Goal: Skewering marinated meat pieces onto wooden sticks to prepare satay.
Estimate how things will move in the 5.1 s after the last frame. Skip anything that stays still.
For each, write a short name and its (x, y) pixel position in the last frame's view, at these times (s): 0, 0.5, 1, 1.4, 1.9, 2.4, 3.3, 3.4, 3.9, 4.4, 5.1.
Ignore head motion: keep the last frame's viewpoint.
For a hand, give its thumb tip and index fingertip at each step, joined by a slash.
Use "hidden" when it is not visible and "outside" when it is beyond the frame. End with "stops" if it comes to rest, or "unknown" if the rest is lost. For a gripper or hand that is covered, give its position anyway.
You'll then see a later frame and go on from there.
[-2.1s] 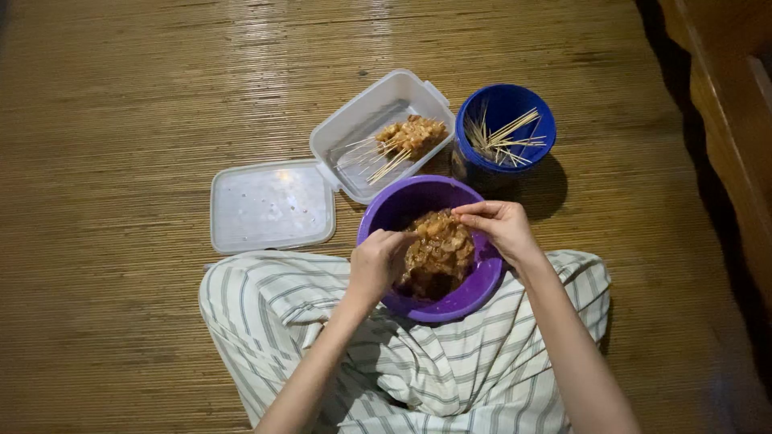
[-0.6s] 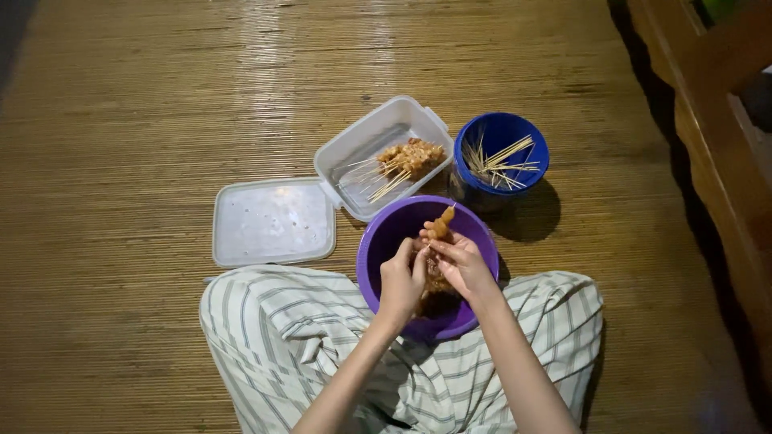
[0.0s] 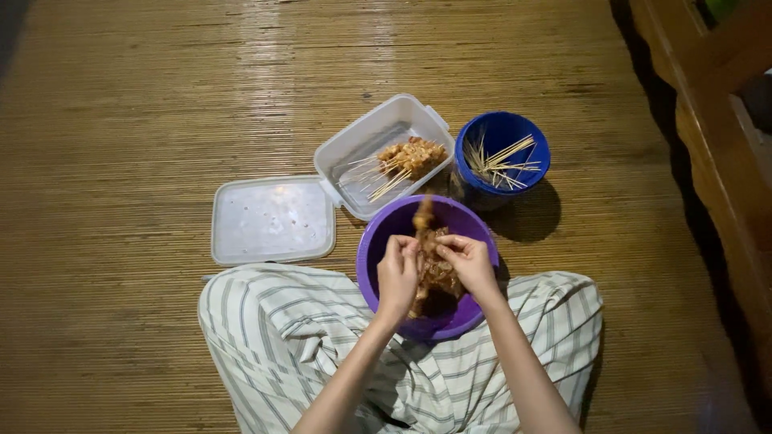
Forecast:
wooden satay skewer: (421, 231) (426, 247) (431, 248) (432, 242) (435, 246) (446, 254) (439, 246) (437, 247) (402, 172) hidden hidden
left hand: (411, 242)/(414, 248) (415, 260)/(415, 249) (417, 259)/(415, 253) (417, 261)/(420, 248) (424, 263)/(428, 248) (439, 263)/(430, 263) (430, 259)/(428, 256) (426, 266)/(426, 261) (404, 185)/(404, 179) (471, 131)/(470, 128) (415, 139)/(407, 137)
right hand: (438, 247)/(435, 240) (480, 231)/(478, 222) (472, 241)/(466, 235) (477, 229)/(466, 221) (477, 227)/(468, 221) (498, 211)/(471, 224) (507, 211)/(460, 211) (507, 207)/(464, 217) (425, 276)/(437, 244) (425, 283)/(430, 250) (428, 292)/(435, 286)

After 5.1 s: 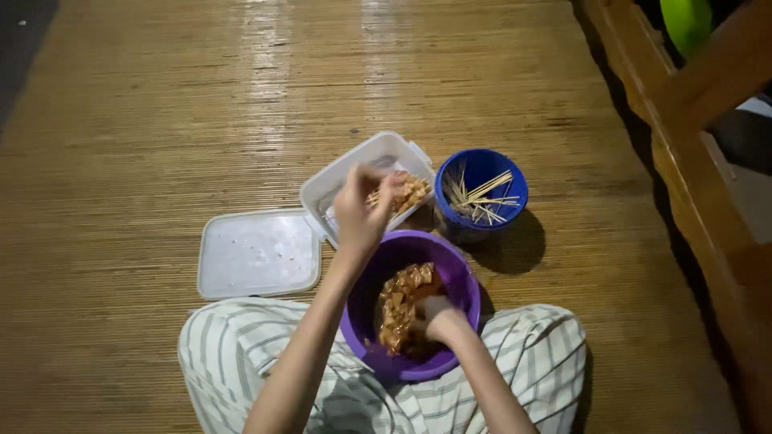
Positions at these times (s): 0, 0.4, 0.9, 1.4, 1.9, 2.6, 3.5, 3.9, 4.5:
wooden satay skewer: (376, 193) (382, 287) (401, 287) (399, 288) (400, 290) (393, 303) (388, 298) (384, 298) (400, 291)
left hand: (389, 179)/(383, 176) (378, 291)/(386, 278) (396, 304)/(399, 285) (396, 303)/(399, 286) (400, 305)/(402, 286) (400, 310)/(408, 297) (399, 305)/(416, 287) (400, 308)/(416, 287) (405, 290)/(400, 283)
right hand: (413, 323)/(420, 316) (419, 286)/(419, 278) (435, 270)/(428, 259) (435, 275)/(430, 264) (434, 275)/(429, 267) (427, 289)/(420, 282) (446, 275)/(437, 271) (439, 279)/(431, 274) (431, 266)/(427, 258)

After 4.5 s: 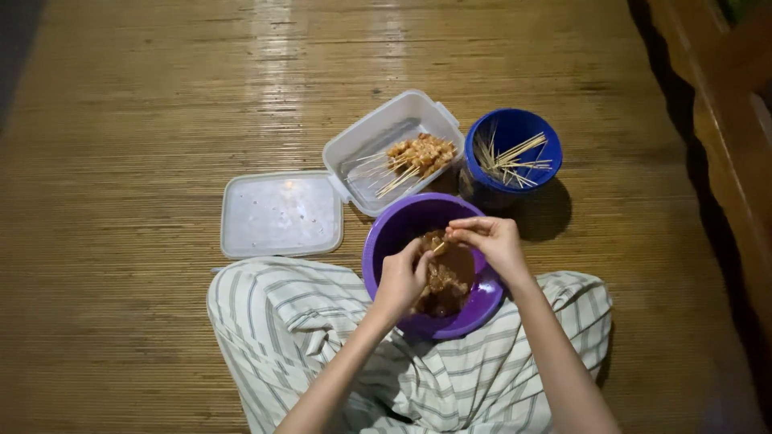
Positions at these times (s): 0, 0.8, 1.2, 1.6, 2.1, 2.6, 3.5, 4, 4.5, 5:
wooden satay skewer: (426, 256) (412, 246) (416, 247) (432, 256) (432, 257) (431, 251) (434, 249) (438, 248) (448, 248) (445, 248)
left hand: (433, 254)/(427, 248) (409, 247)/(410, 247) (412, 252)/(413, 251) (432, 264)/(430, 257) (433, 262)/(430, 259) (428, 257)/(429, 249) (433, 253)/(434, 250) (439, 262)/(440, 252) (444, 255)/(445, 247) (434, 268)/(445, 248)
right hand: (458, 231)/(453, 223) (449, 275)/(448, 272) (453, 255)/(446, 251) (473, 232)/(461, 229) (464, 237)/(455, 232) (466, 243)/(457, 236) (471, 239)/(470, 228) (477, 235)/(475, 226) (492, 237)/(489, 225) (484, 234)/(481, 226)

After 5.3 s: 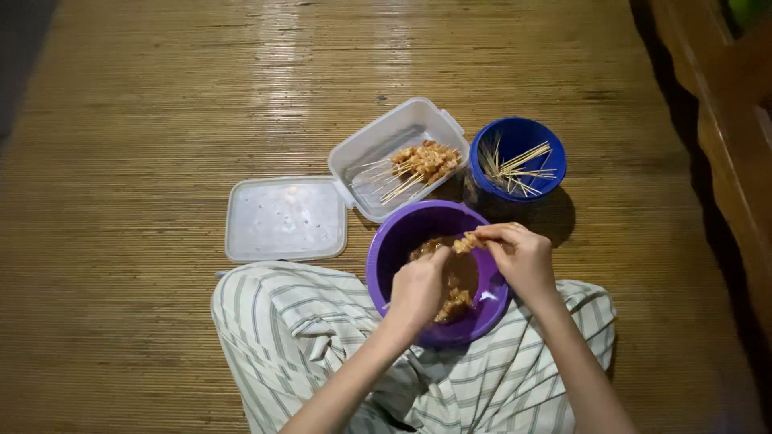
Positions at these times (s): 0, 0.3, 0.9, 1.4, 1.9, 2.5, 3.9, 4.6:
wooden satay skewer: (449, 252) (457, 246) (428, 255) (426, 251) (431, 255) (450, 259) (444, 242) hidden
left hand: (439, 275)/(447, 255) (461, 283)/(459, 246) (425, 261)/(425, 252) (419, 266)/(418, 253) (426, 269)/(423, 259) (443, 271)/(442, 262) (437, 248)/(436, 246) (507, 126)/(502, 122)
right hand: (490, 238)/(482, 227) (508, 202)/(478, 196) (456, 247)/(449, 238) (469, 232)/(467, 221) (477, 228)/(476, 217) (498, 223)/(471, 215) (519, 225)/(474, 213) (426, 300)/(438, 253)

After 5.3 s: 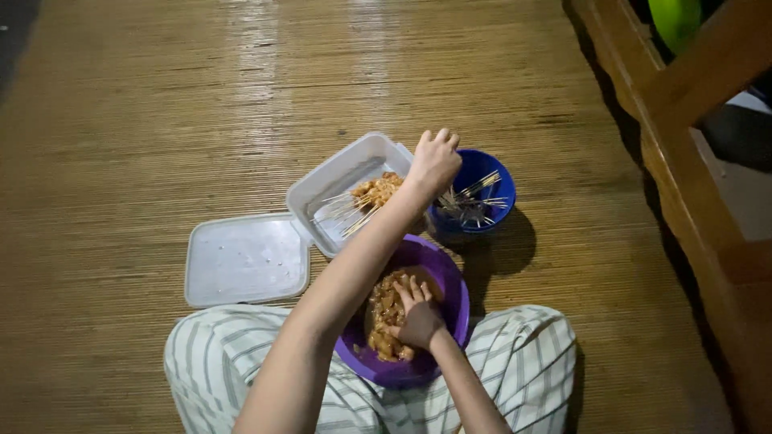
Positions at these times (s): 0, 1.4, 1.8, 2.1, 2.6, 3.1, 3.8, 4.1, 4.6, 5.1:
wooden satay skewer: (451, 178) (338, 288) (333, 296) (335, 297) (361, 299) (367, 305) (371, 291) (365, 285) (356, 282) (376, 294)
left hand: (450, 167)/(448, 163) (344, 266)/(356, 257) (338, 266)/(349, 253) (339, 269)/(350, 254) (366, 292)/(375, 282) (375, 306)/(380, 290) (371, 292)/(368, 288) (367, 281)/(367, 279) (358, 282)/(359, 276) (376, 300)/(374, 291)
right hand: (385, 330)/(397, 281) (383, 342)/(391, 322) (409, 311)/(405, 310) (395, 317)/(400, 309) (405, 286)/(403, 277) (414, 275)/(412, 259) (403, 261)/(399, 254) (382, 271)/(377, 263) (403, 315)/(401, 312) (419, 267)/(413, 259)

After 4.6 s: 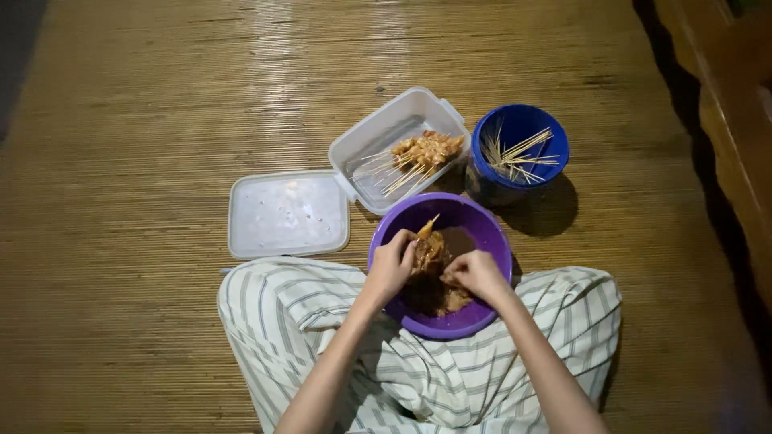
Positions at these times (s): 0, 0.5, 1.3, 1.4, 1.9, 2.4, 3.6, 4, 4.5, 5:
wooden satay skewer: (413, 242) (433, 255) (438, 250) (436, 248) (437, 249) (440, 250) (441, 249) (444, 256) (443, 255) (433, 249)
left hand: (415, 242)/(416, 237) (436, 258)/(434, 251) (441, 251)/(440, 246) (438, 251)/(437, 246) (435, 257)/(437, 246) (441, 255)/(442, 250) (447, 254)/(446, 246) (444, 258)/(446, 253) (444, 256)/(444, 257) (433, 252)/(432, 249)
right hand: (453, 278)/(451, 275) (474, 229)/(467, 222) (467, 239)/(454, 234) (467, 238)/(455, 236) (469, 235)/(469, 226) (482, 231)/(477, 225) (476, 219)/(469, 214) (469, 234)/(460, 231) (466, 226)/(458, 225) (479, 237)/(472, 231)

